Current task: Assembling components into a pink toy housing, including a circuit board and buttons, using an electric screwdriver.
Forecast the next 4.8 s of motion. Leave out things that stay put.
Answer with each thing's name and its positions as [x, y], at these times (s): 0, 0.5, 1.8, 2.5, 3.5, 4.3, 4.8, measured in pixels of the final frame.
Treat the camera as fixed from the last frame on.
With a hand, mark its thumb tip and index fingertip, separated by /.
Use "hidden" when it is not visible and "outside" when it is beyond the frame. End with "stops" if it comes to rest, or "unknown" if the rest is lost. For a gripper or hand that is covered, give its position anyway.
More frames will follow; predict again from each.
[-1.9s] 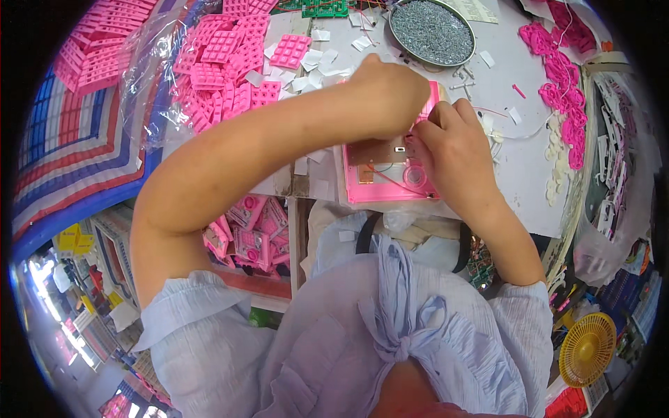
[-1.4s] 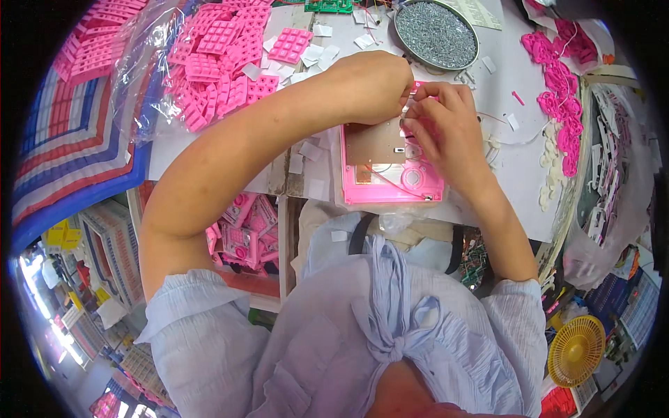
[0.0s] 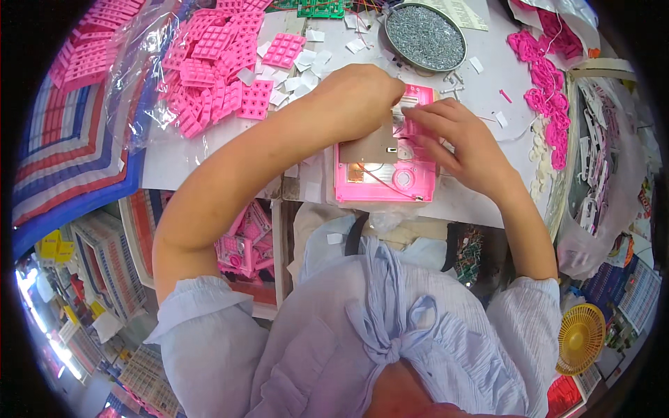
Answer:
black plastic motor module: hidden hidden outside [384, 131] [380, 134] [371, 139] [374, 137]
left hand: [384, 102]/[386, 97] [372, 82]/[359, 75] [368, 123]/[367, 116] [358, 118]/[360, 110] [357, 135]/[367, 124] [367, 128]/[361, 124] [366, 118]/[357, 112]
right hand: [420, 145]/[409, 122] [420, 145]/[407, 128] outside [411, 151]/[404, 106] [406, 149]/[384, 120] [395, 159]/[392, 128] [459, 158]/[462, 107]

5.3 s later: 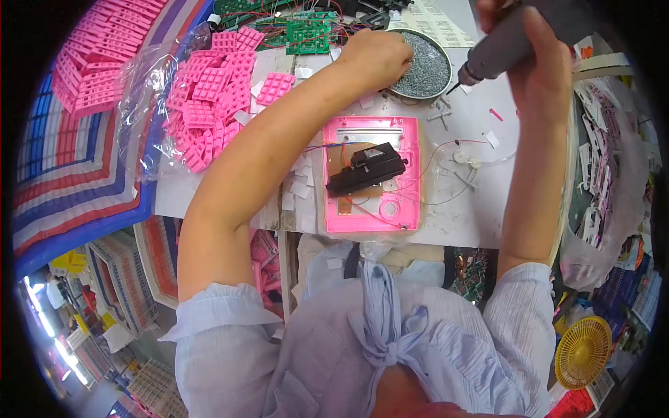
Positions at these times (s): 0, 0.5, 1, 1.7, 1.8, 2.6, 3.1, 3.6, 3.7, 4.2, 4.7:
black plastic motor module: [366, 170] [366, 170] [366, 170] [372, 175] [372, 175] [370, 153] [363, 131] [368, 131] [368, 131] [368, 131] hidden
gray electric screwdriver: [523, 40] [568, 163] [560, 200] [519, 164] [519, 163] [573, 60] [573, 60] [573, 60] [573, 60] [515, 38] [584, 122]
left hand: [405, 65]/[399, 60] [379, 169]/[384, 159] [381, 193]/[375, 172] [362, 196]/[346, 164] [363, 196]/[347, 165] [354, 179]/[340, 140] [355, 176]/[345, 135] [352, 130]/[350, 112] [376, 83]/[373, 77] [396, 64]/[395, 65] [399, 150]/[390, 140]
right hand: [515, 11]/outside [532, 166]/[517, 84] [476, 235]/[471, 163] [362, 169]/[377, 134] [355, 174]/[375, 141] [402, 163]/[383, 135] [393, 119]/[398, 98] [407, 120]/[400, 89] [411, 102]/[410, 72] [527, 40]/outside [526, 162]/[496, 51]

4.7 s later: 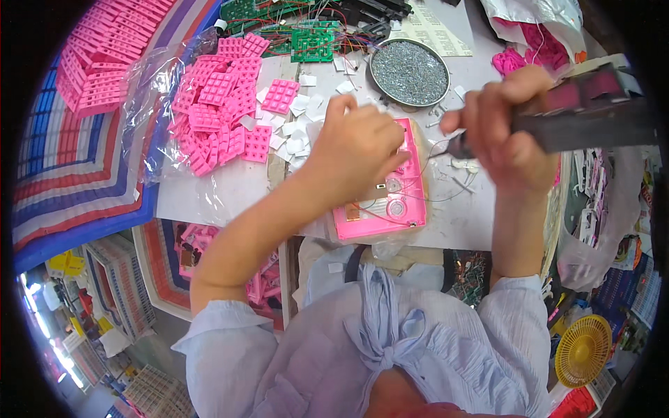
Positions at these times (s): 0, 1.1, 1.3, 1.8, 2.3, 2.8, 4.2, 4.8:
pink toy housing with circuit board: [385, 188] [385, 188] [385, 188] [308, 212] hidden hidden hidden hidden
black plastic motor module: hidden [386, 134] [387, 135] [272, 176] hidden hidden hidden hidden
gray electric screwdriver: [575, 123] [508, 74] [486, 75] [472, 21] stops
pink heart-shaped knob: hidden hidden hidden hidden [495, 125] [392, 185] [398, 185] [398, 185]
left hand: [403, 155]/[394, 144] [384, 149]/[378, 129] [382, 150]/[378, 130] [272, 196]/[271, 166] [303, 249]/[307, 215] [381, 236]/[386, 201] [99, 64]/[64, 110] unknown
right hand: [523, 158]/[496, 61] [421, 80]/[423, 58] [397, 86]/[402, 76] [505, 77]/[500, 58] [503, 129]/[502, 120] [399, 185]/[396, 174] [524, 216]/[524, 211] [521, 204]/[519, 201]

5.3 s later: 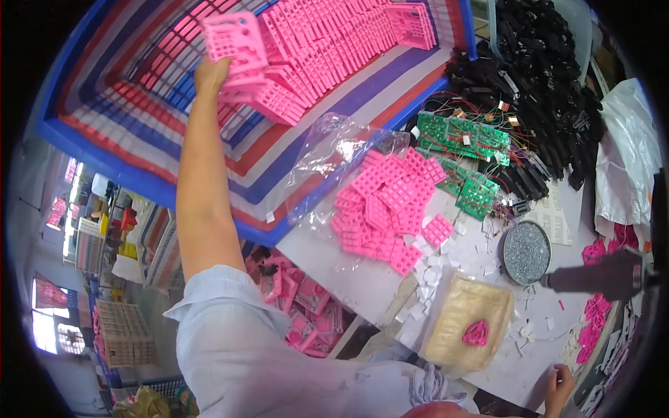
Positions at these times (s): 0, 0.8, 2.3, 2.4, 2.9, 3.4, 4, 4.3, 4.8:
pink toy housing panel with keypad holes: [235, 42] [334, 125] [468, 331] [467, 331] [509, 338] [506, 338] [495, 335] [491, 337] [486, 337]
bunch of pink housing panels: [238, 86] [273, 112] [294, 179] stops
Hello Kitty printed face card: hidden hidden hidden [632, 324] [514, 338] [475, 325] [468, 332] [467, 337] [468, 338]
left hand: [232, 58]/[219, 57] [300, 156]/[304, 125] [434, 328]/[446, 308] [432, 329]/[445, 310] [477, 338]/[490, 324] [453, 325]/[442, 276] [455, 339]/[446, 278] [457, 345]/[447, 283] [445, 299]/[453, 294]
right hand: [555, 372]/[556, 368] [531, 368]/[537, 358] [617, 330]/[618, 323] [625, 335]/[627, 330] [525, 378]/[541, 378] [503, 350]/[514, 319] [487, 358]/[504, 319] [480, 363]/[502, 319] [479, 374]/[491, 324]

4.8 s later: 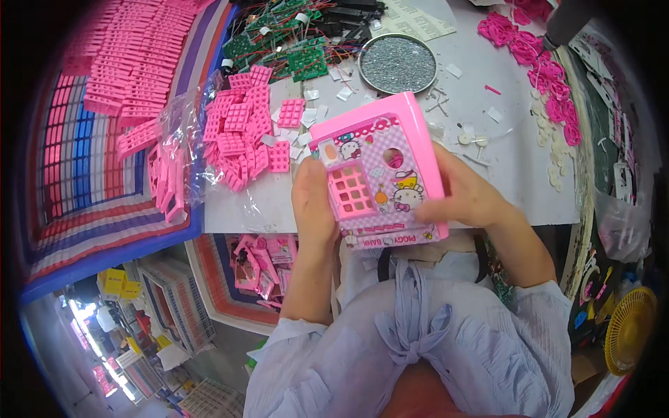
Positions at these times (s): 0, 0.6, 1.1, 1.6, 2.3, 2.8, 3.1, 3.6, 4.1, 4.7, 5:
pink toy housing panel with keypad holes: [380, 167] [378, 157] [381, 142] [380, 169] [394, 173] stops
Hello Kitty printed face card: [376, 183] [374, 170] [384, 159] hidden hidden hidden hidden hidden hidden hidden hidden
small white plastic disc: hidden hidden hidden hidden hidden hidden [546, 116] [517, 107] [478, 99] hidden hidden
left hand: [316, 163]/[329, 153] [324, 183]/[349, 178] [330, 168]/[327, 151] [343, 216]/[353, 200] [363, 211]/[364, 189] [360, 203]/[365, 185] [361, 191]/[364, 179] [361, 202]/[365, 193] [384, 200]/[386, 190] [394, 202]/[396, 189] [393, 194]/[395, 179]
right hand: [416, 214]/[394, 153] [418, 219]/[403, 159] [430, 182]/[414, 139] [417, 166]/[391, 130] [433, 168]/[422, 132] [544, 108]/[545, 96] [534, 103]/[533, 86] [490, 135]/[489, 129] [481, 107]/[482, 102] [419, 181]/[421, 172] [420, 179]/[421, 169]

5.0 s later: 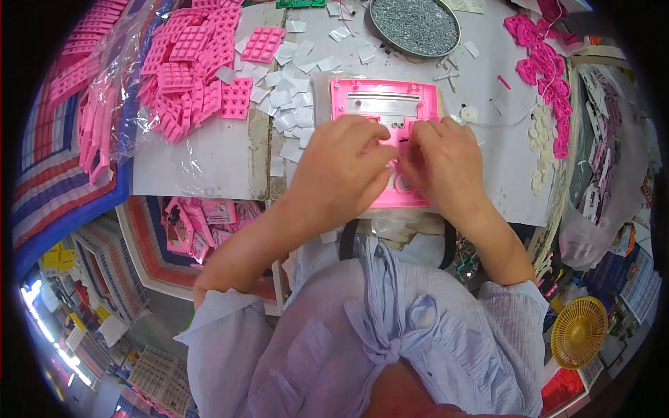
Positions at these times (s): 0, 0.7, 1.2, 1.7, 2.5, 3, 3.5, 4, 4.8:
gray electric screwdriver: hidden [546, 46] [585, 211] [582, 232] [543, 173] [508, 143] [595, 100] hidden hidden
pink button keypad: [262, 45] [262, 45] [262, 45] [262, 45] [262, 45] [262, 45] [271, 33] [372, 108] [361, 145]
left hand: [380, 167]/[389, 150] [404, 15]/[393, 18] [414, 195]/[414, 186] [415, 206]/[413, 176] [381, 192]/[396, 166] [384, 178]/[394, 172] [268, 39]/[255, 28] [353, 118]/[344, 103] [342, 197]/[345, 166]
right hand: [410, 153]/[417, 143] [583, 34]/[558, 3] [572, 251]/[575, 173] [553, 279]/[557, 211] [483, 174]/[475, 135] [435, 166]/[437, 132] [581, 88]/[573, 52] [349, 120]/[360, 89] [370, 133]/[362, 115]

